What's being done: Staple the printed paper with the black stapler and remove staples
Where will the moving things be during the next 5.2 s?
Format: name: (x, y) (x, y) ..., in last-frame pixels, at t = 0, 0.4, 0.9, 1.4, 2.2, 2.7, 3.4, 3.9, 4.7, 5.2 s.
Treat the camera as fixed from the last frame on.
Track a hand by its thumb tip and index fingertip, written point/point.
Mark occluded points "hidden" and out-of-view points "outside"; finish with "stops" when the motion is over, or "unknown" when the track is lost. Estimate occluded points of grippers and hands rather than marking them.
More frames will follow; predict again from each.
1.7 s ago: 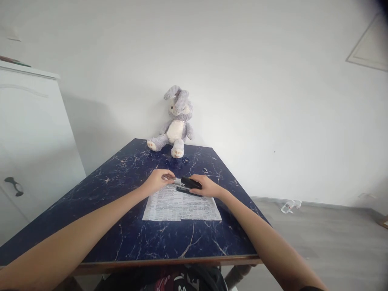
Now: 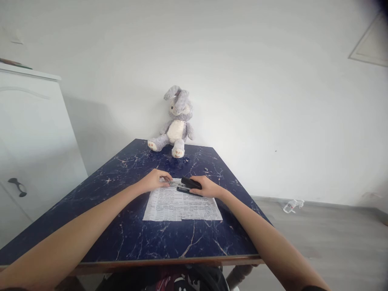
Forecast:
black stapler: (190, 187) (189, 186) (198, 179) (225, 182) (207, 191) (207, 189) (206, 186) (206, 186) (200, 188) (197, 190)
left hand: (171, 186)/(172, 182) (179, 191)/(179, 184) (181, 182)/(181, 178) (178, 189)/(176, 182) (187, 205)/(192, 195) (184, 205)/(190, 193) (186, 196)/(193, 190) (189, 213)/(200, 201) stops
right hand: (190, 191)/(190, 187) (188, 190)/(185, 183) (197, 183)/(196, 178) (221, 186)/(218, 182) (206, 198)/(211, 189) unknown

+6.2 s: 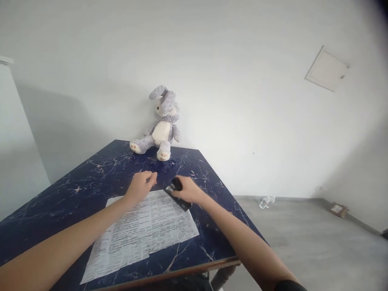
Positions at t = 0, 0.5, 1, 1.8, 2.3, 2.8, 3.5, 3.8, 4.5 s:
black stapler: (178, 194) (198, 196) (194, 195) (194, 195) (194, 195) (180, 193) (178, 192) (180, 194) (193, 179)
printed paper: (142, 230) (142, 230) (142, 230) (142, 230) (157, 210) stops
left hand: (159, 174)/(156, 187) (151, 171)/(150, 184) (116, 157)/(116, 166) (126, 158)/(122, 168) (158, 192)/(162, 186) (158, 192)/(158, 189) (157, 192)/(159, 185) (157, 194)/(159, 186) (158, 190)/(160, 184)
right hand: (175, 191)/(177, 187) (191, 186)/(193, 185) unknown

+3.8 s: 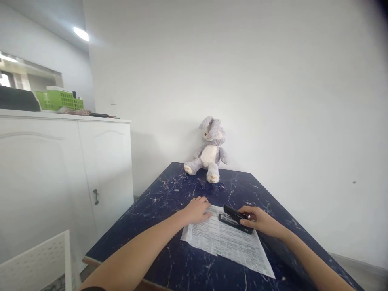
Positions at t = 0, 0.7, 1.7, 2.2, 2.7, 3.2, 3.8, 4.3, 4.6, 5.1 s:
black stapler: (237, 219) (251, 204) (257, 212) (253, 213) (253, 212) (251, 213) (251, 212) (251, 213) (247, 213) (254, 214)
left hand: (212, 213)/(213, 205) (213, 209)/(213, 204) (220, 215)/(226, 211) (248, 239)/(247, 224) (250, 242)/(249, 228) (249, 240)/(249, 226) (249, 240)/(249, 227) (248, 239)/(248, 226) stops
right hand: (240, 217)/(236, 216) (250, 205)/(248, 199) (259, 217)/(252, 210) (245, 204)/(250, 213) (243, 204)/(252, 216) (243, 205)/(250, 216) (242, 203)/(250, 215) (242, 205)/(248, 215) (240, 209)/(243, 214) (251, 219)/(246, 210)

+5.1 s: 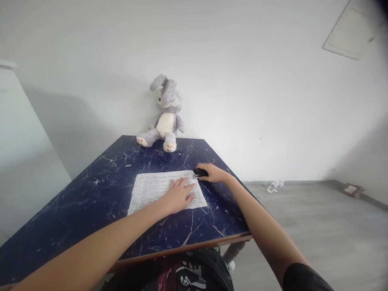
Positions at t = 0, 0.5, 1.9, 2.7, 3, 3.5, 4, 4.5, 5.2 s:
black stapler: (201, 174) (196, 170) (184, 180) (187, 171) (185, 178) (189, 184) (186, 181) stops
strip of staples: hidden hidden hidden hidden hidden hidden (192, 164) (204, 167) (201, 165)
left hand: (195, 195)/(195, 185) (182, 175)/(183, 172) (169, 170)/(170, 169) (165, 167)/(167, 167) (167, 163)/(171, 164) (186, 175)/(182, 187) (158, 155)/(159, 162) (126, 167)/(131, 167) (168, 165)/(173, 166)
right hand: (199, 179)/(196, 172) (195, 168)/(198, 167) (189, 186)/(183, 180) (193, 174)/(184, 169) (185, 182)/(187, 179) (187, 178)/(182, 174) (195, 167)/(195, 165) (206, 167)/(205, 167) (205, 168)/(203, 165)

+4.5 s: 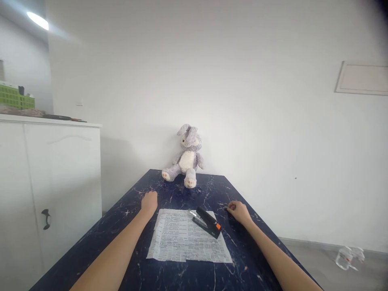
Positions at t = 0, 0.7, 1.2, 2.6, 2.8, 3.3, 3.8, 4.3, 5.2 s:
left hand: (152, 199)/(156, 200) (190, 201)/(194, 203) (191, 210)/(197, 210) (194, 212)/(195, 214) (195, 209)/(199, 207) (196, 216)/(196, 215) stops
right hand: (229, 209)/(229, 208) (229, 209)/(225, 206) (208, 220)/(204, 210) (209, 224)/(203, 213) stops

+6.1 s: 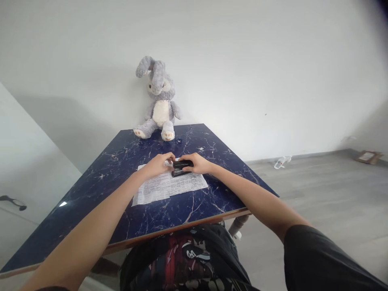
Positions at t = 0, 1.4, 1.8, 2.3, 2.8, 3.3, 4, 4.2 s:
black stapler: (182, 167) (157, 175) (157, 175) (157, 175) (207, 152) (203, 160) stops
strip of staples: hidden (121, 133) (139, 142) hidden hidden hidden hidden hidden
left hand: (173, 167)/(174, 162) (119, 137)/(123, 135) (139, 145)/(144, 146) (175, 170)/(178, 164) (172, 165)/(175, 163) (176, 168)/(181, 165) (185, 181)/(194, 174) (184, 182)/(193, 175)
right hand: (184, 170)/(179, 164) (146, 167)/(141, 160) (171, 164)/(167, 156) (183, 161)/(181, 161) (205, 155)/(205, 152) (200, 164)/(203, 161) (186, 152)/(192, 160) (186, 153)/(192, 161)

